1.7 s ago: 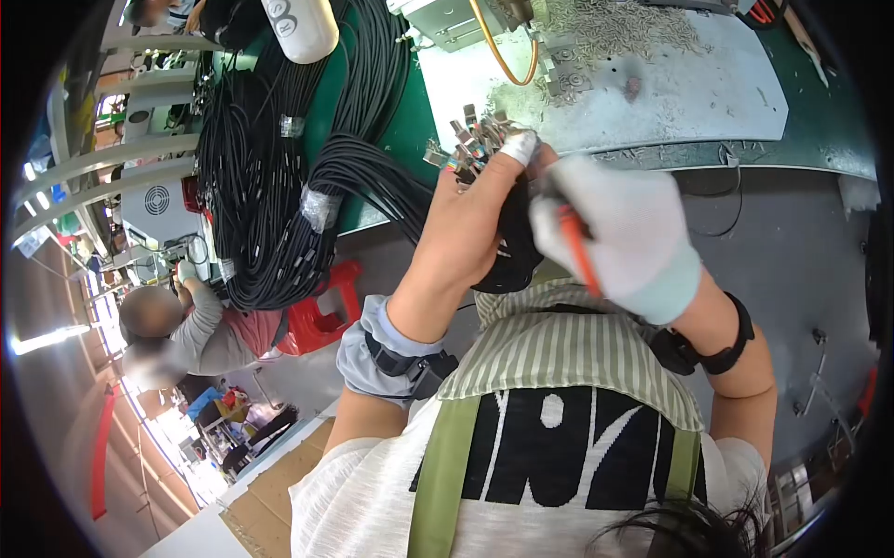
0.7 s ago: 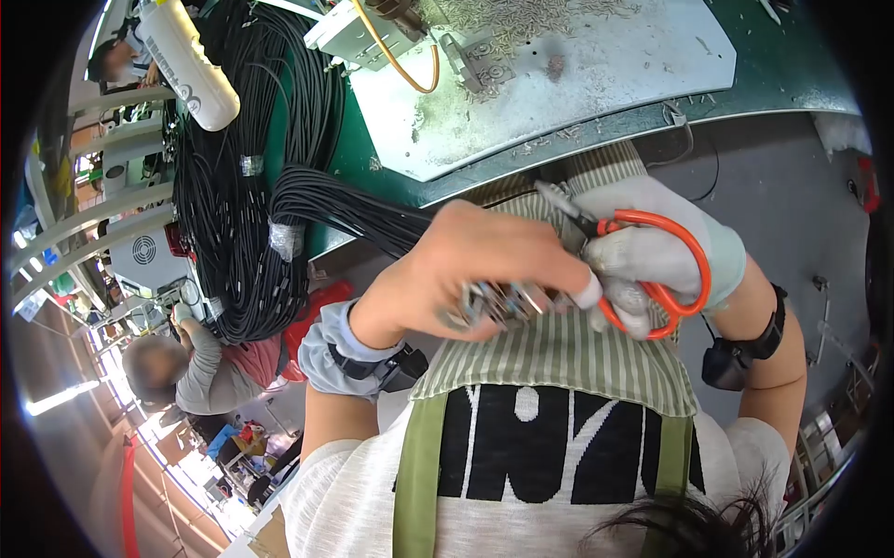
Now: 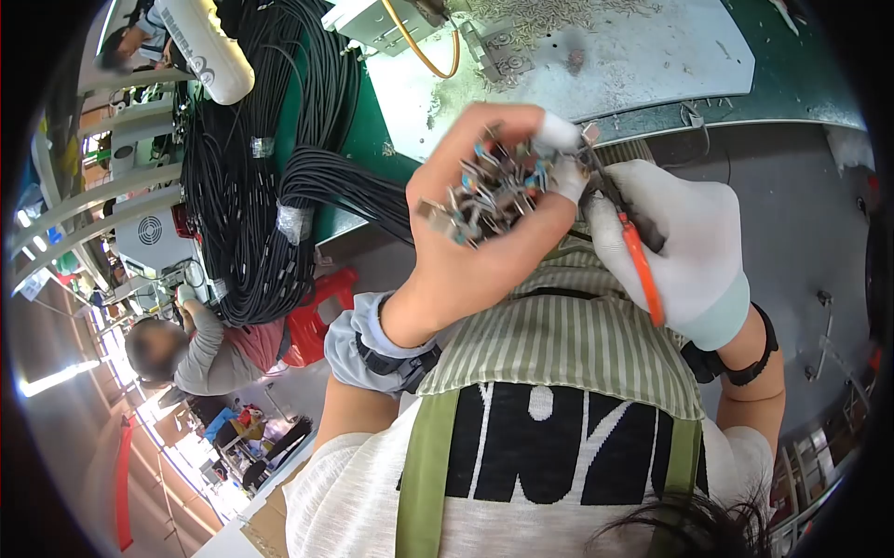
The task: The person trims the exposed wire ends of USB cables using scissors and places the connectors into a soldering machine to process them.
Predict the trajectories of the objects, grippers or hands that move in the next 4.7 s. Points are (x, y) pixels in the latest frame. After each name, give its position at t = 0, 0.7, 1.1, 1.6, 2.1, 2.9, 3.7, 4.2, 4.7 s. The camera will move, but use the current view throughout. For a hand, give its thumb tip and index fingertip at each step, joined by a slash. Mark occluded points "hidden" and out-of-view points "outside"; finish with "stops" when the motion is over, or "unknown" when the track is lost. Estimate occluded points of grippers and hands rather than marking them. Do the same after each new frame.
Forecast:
orange-handled scissors: (626, 226) (603, 214) (605, 84) (535, 32) (537, 29) (590, 155) (603, 206) (611, 234) (591, 214)
bundle of black USB cables: (494, 188) (487, 162) (410, 99) (414, 53) (415, 67) (479, 188) (451, 170) (510, 224) (478, 164)
left hand: (567, 180)/(549, 133) (556, 179)/(527, 139) (451, 90)/(450, 94) (469, 60)/(462, 60) (480, 66)/(469, 48) (537, 203)/(528, 173) (534, 178)/(518, 151) (556, 190)/(544, 156) (544, 179)/(524, 156)
right hand: (604, 215)/(603, 185) (581, 188)/(594, 179) (568, 93)/(578, 110) (504, 34)/(528, 54) (497, 36)/(523, 60) (570, 126)/(580, 117) (588, 189)/(582, 142) (575, 226)/(583, 204) (570, 194)/(585, 184)

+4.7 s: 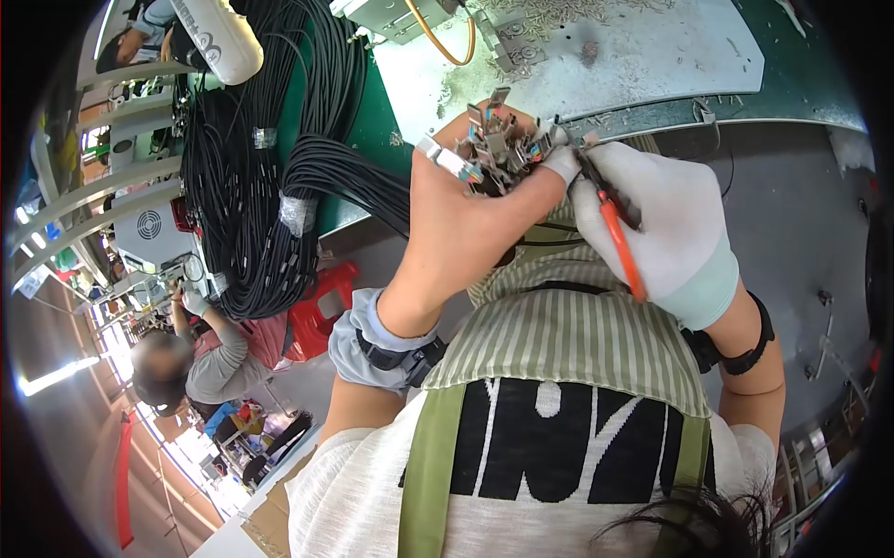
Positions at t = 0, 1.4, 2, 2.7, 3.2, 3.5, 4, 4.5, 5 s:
orange-handled scissors: (608, 205) (548, 10) (580, 66) (621, 177) (655, 146) (701, 197) (679, 171) (700, 191) (629, 152)
bundle of black USB cables: (494, 153) (432, 48) (433, 94) (515, 200) (516, 189) (595, 284) (531, 104) (575, 134) (516, 102)
left hand: (561, 170)/(541, 146) (504, 51)/(493, 36) (473, 102)/(489, 90) (563, 212)/(556, 180) (565, 191)/(572, 136) (608, 223)/(641, 193) (600, 139)/(591, 125) (637, 140)/(623, 102) (577, 113)/(559, 83)
right hand: (588, 185)/(601, 176) (532, 11)/(543, 39) (546, 71)/(567, 96) (603, 149)/(601, 145) (624, 146)/(630, 183) (669, 195)/(664, 225) (667, 156)/(668, 109) (681, 182)/(680, 163) (620, 130)/(625, 111)

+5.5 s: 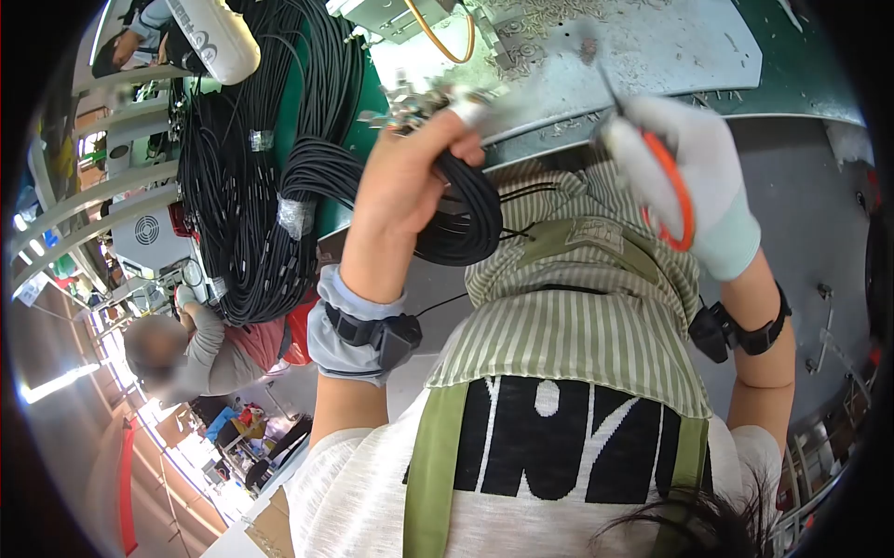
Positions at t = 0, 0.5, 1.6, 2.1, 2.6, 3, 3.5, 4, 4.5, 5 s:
orange-handled scissors: (648, 142) (549, 26) (548, 38) (672, 193) (568, 159) (535, 190) (661, 127) (634, 107) (624, 156) (623, 184)
bundle of black USB cables: (422, 112) (425, 52) (416, 61) (340, 165) (404, 192) (374, 214) (438, 147) (504, 165) (484, 122) (502, 126)
left hand: (477, 110)/(482, 112) (473, 55)/(475, 54) (475, 65)/(477, 66) (333, 168)/(352, 150) (476, 208)/(481, 166) (455, 224)/(450, 179) (495, 143)/(515, 128) (549, 155)/(528, 105) (551, 154)/(538, 117) (563, 144)/(542, 115)
right hand: (602, 132)/(613, 143) (513, 30)/(544, 61) (514, 43)/(539, 70) (640, 157)/(638, 133) (530, 156)/(542, 187) (502, 209)/(512, 230) (605, 123)/(567, 106) (601, 107)/(611, 140) (604, 154)/(590, 117) (631, 167)/(620, 139)

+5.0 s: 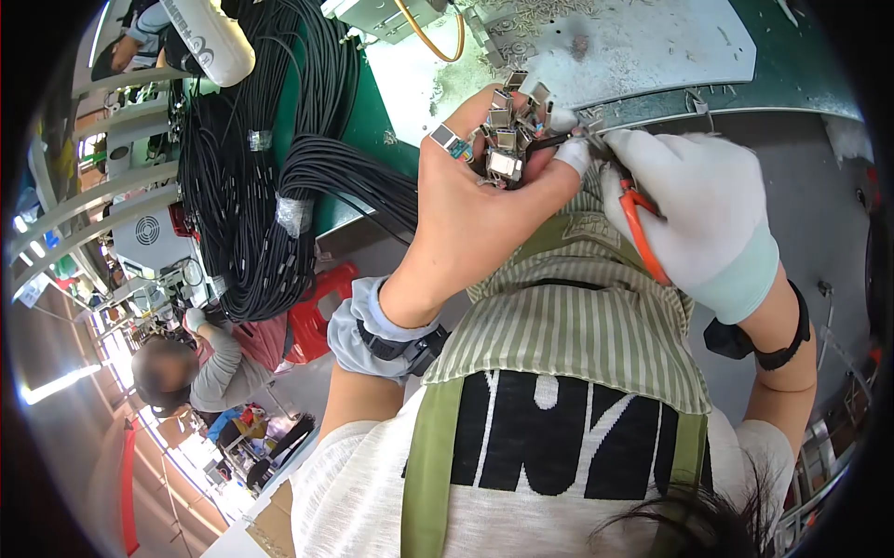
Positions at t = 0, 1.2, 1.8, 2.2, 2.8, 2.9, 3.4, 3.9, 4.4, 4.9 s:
orange-handled scissors: (629, 195) (588, 184) (563, 43) (551, 37) (556, 40) (555, 39) (641, 81) (628, 152) (629, 228) (622, 242)
bundle of black USB cables: (506, 137) (486, 134) (413, 61) (418, 56) (421, 60) (420, 60) (385, 119) (491, 191) (520, 278) (468, 176)
left hand: (568, 155)/(547, 125) (546, 151)/(528, 140) (459, 66)/(452, 71) (482, 67)/(469, 78) (493, 74)/(481, 77) (488, 79)/(478, 79) (446, 103)/(451, 96) (549, 195)/(539, 162) (572, 269)/(588, 257) (551, 188)/(533, 168)
right hand: (637, 178)/(626, 150) (574, 166)/(584, 157) (527, 39)/(548, 63) (519, 36)/(547, 70) (552, 38)/(533, 59) (545, 36)/(533, 61) (616, 78)/(620, 93) (589, 150)/(588, 152) (608, 238)/(605, 257) (611, 202)/(612, 162)

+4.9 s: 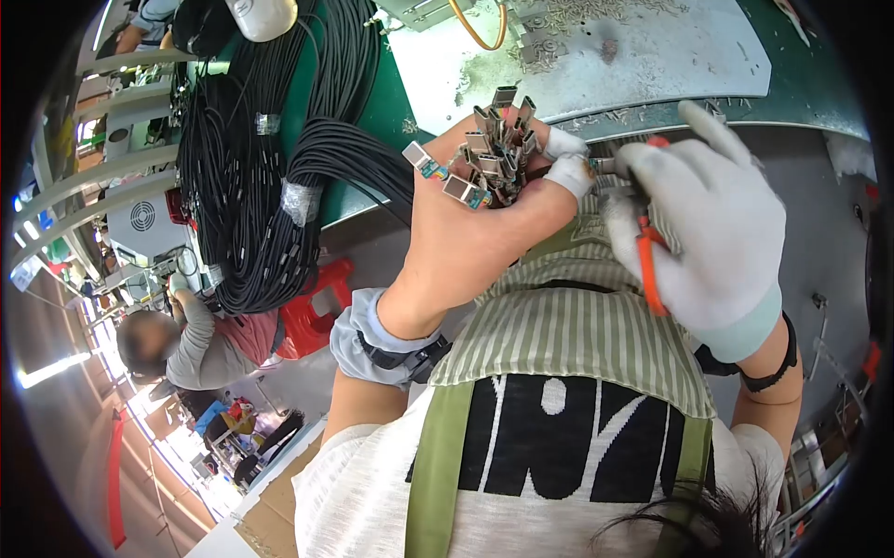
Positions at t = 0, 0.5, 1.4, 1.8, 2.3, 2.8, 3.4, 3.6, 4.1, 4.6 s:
orange-handled scissors: (645, 230) (652, 227) (640, 209) (627, 204) (576, 21) (587, 28) (584, 17) (581, 19) (675, 164) (697, 171)
bundle of black USB cables: (492, 156) (518, 198) (541, 181) (470, 139) (442, 35) (449, 47) (451, 44) (444, 40) (561, 195) (536, 213)
left hand: (576, 173)/(558, 152) (579, 184)/(575, 137) (583, 177)/(579, 141) (518, 142)/(522, 129) (491, 39)/(491, 36) (519, 61)/(493, 44) (520, 56)/(496, 41) (507, 49)/(499, 38) (594, 198)/(596, 174) (604, 214)/(614, 174)
right hand: (635, 190)/(639, 149) (630, 215)/(627, 185) (630, 192)/(625, 161) (592, 185)/(606, 186) (546, 15)/(571, 49) (547, 30)/(573, 63) (548, 18)/(571, 56) (551, 25)/(575, 58) (659, 138)/(648, 120) (666, 175)/(663, 166)

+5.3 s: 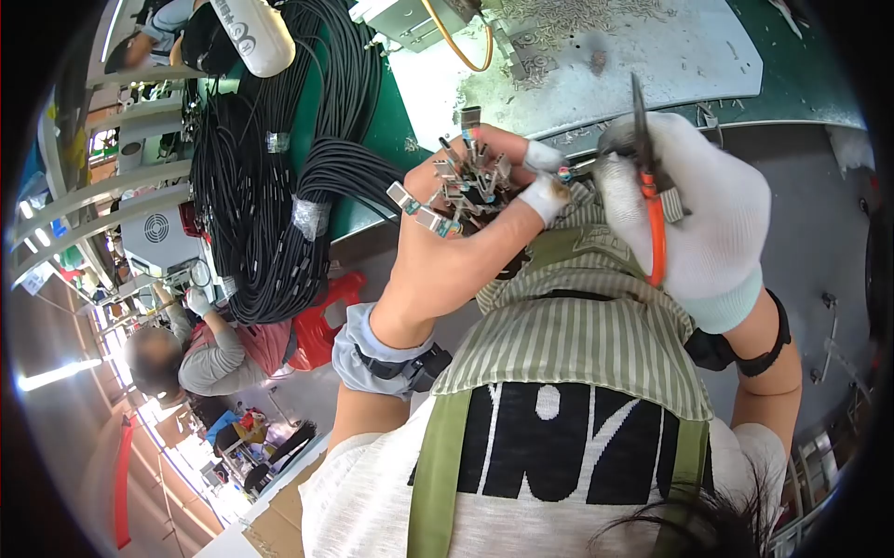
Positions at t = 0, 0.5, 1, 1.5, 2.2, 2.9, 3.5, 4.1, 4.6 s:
orange-handled scissors: (648, 181) (631, 225) (622, 235) (596, 201) (563, 44) (577, 58) (560, 43) (589, 171) (619, 149)
bundle of black USB cables: (469, 184) (514, 191) (511, 237) (482, 158) (438, 52) (454, 86) (441, 67) (521, 197) (504, 184)
left hand: (553, 194)/(540, 166) (567, 189)/(553, 163) (549, 212)/(559, 163) (549, 170)/(525, 152) (482, 52)/(474, 60) (522, 93)/(501, 97) (496, 82)/(496, 78) (567, 199)/(561, 174) (547, 177)/(534, 153)
right hand: (615, 187)/(613, 140) (636, 208)/(621, 173) (598, 219)/(586, 187) (596, 175)/(589, 151) (538, 45)/(557, 74) (554, 95)/(564, 87) (531, 53)/(556, 79) (585, 157)/(594, 133) (591, 156)/(585, 161)

